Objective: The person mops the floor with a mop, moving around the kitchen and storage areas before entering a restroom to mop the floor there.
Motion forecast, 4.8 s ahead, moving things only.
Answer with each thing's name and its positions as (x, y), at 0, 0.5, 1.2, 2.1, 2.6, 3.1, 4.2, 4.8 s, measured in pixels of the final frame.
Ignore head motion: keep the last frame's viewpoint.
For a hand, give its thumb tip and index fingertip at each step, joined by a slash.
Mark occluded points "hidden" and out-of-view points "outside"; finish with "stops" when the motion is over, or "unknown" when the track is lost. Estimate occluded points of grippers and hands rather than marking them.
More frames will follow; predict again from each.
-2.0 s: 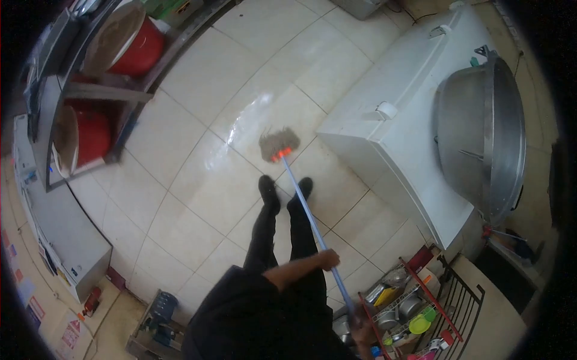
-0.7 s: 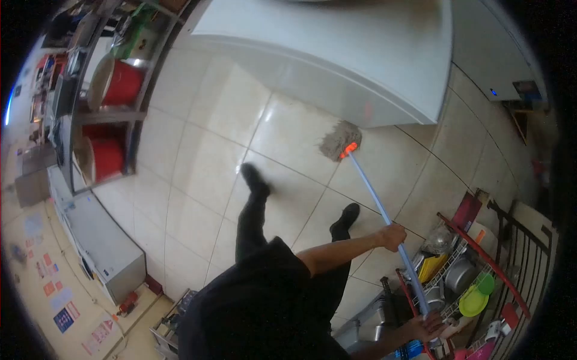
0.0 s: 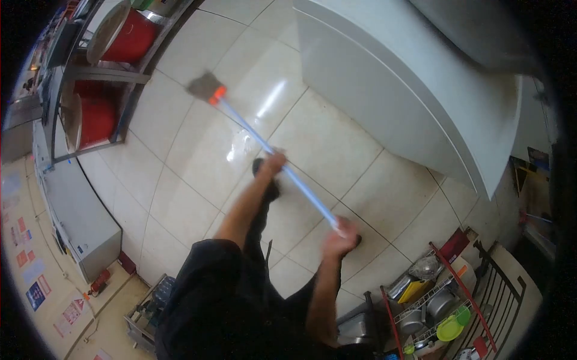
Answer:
string mop with blue handle and orange clamp: (257, 138) (400, 269) (249, 198) (187, 202) (319, 318) (236, 264) (221, 290) (239, 310)
left hand: (284, 162)/(283, 161) (404, 298)/(407, 293) (275, 205)/(276, 203) (214, 199)/(210, 193) (339, 337)/(342, 332) (266, 271)/(268, 268) (248, 303)/(250, 302) (262, 316)/(263, 315)
right hand: (356, 227)/(347, 226) outside (335, 280)/(329, 280) (237, 252)/(233, 256) outside (307, 332)/(302, 334) (263, 357)/(263, 355) outside

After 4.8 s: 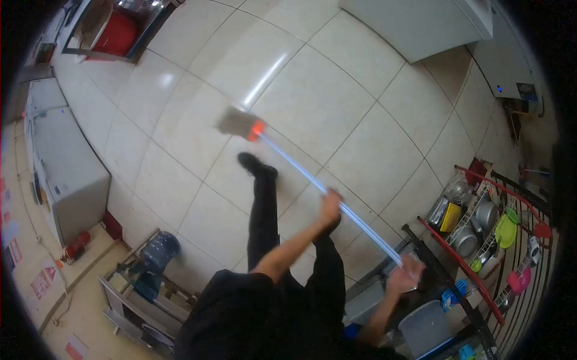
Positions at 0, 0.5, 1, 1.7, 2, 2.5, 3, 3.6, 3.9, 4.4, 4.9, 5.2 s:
string mop with blue handle and orange clamp: (308, 176) (287, 193) (241, 185) (218, 218) (183, 201) (293, 297) (154, 212) (269, 301) (183, 254) (227, 289) (181, 270) (160, 259)
left hand: (336, 199)/(337, 196) (314, 223)/(317, 219) (274, 203)/(274, 198) (248, 227)/(246, 223) (208, 208)/(209, 204) (317, 323)/(319, 320) (179, 214)/(180, 211) (298, 322)/(300, 319) (210, 262)/(210, 257) (268, 307)/(268, 303) unknown
right hand: (418, 263)/(409, 266) (364, 286)/(359, 286) (319, 263)/(315, 264) (274, 279)/(274, 277) (238, 258)/(236, 257) outside (207, 265)/(204, 264) outside (230, 306)/(229, 309) (284, 359)/(281, 356) unknown

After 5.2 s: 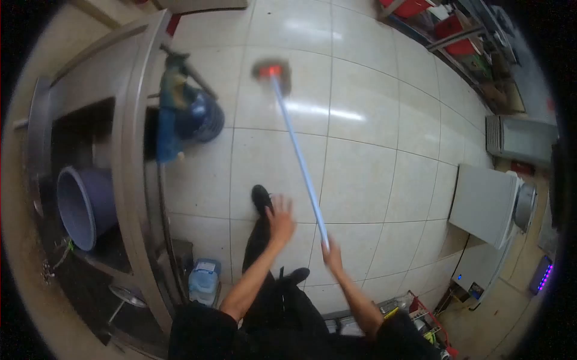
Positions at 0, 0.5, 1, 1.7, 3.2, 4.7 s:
string mop with blue handle and orange clamp: (296, 148) (331, 199) (297, 150) (244, 82) (323, 219) (354, 294)
left hand: (295, 220)/(293, 204) (339, 279)/(339, 264) unknown
right hand: (325, 241)/(329, 234) (361, 270)/(363, 265) unknown

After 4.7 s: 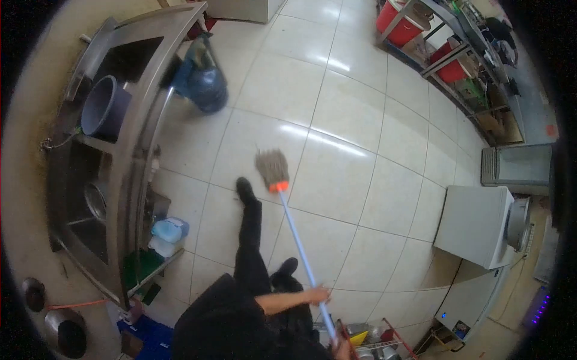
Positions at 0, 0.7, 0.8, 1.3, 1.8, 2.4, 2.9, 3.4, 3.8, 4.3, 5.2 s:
string mop with blue handle and orange clamp: (298, 244) (235, 53) (230, 48) (300, 224) (261, 213) (236, 163) (357, 252) (204, 180) (327, 225) (202, 185) (241, 179)
left hand: (315, 301)/(328, 295) (205, 174)/(197, 163) (203, 196)/(196, 186) (320, 276)/(328, 263) (301, 254)/(300, 249) (266, 224)/(251, 209) (396, 285)/(401, 275) (232, 191)/(231, 190) (375, 245)/(374, 243) (231, 193)/(230, 192) (268, 208)/(261, 197)
right hand: (336, 332)/(340, 323) (259, 80)/(261, 80) (251, 71)/(252, 73) (343, 297)/(345, 289) (321, 280)/(320, 270) (299, 197)/(298, 190) (431, 297)/(431, 291) (252, 214)/(252, 206) (414, 268)/(416, 261) (259, 214)/(266, 214) (309, 212)/(314, 210)

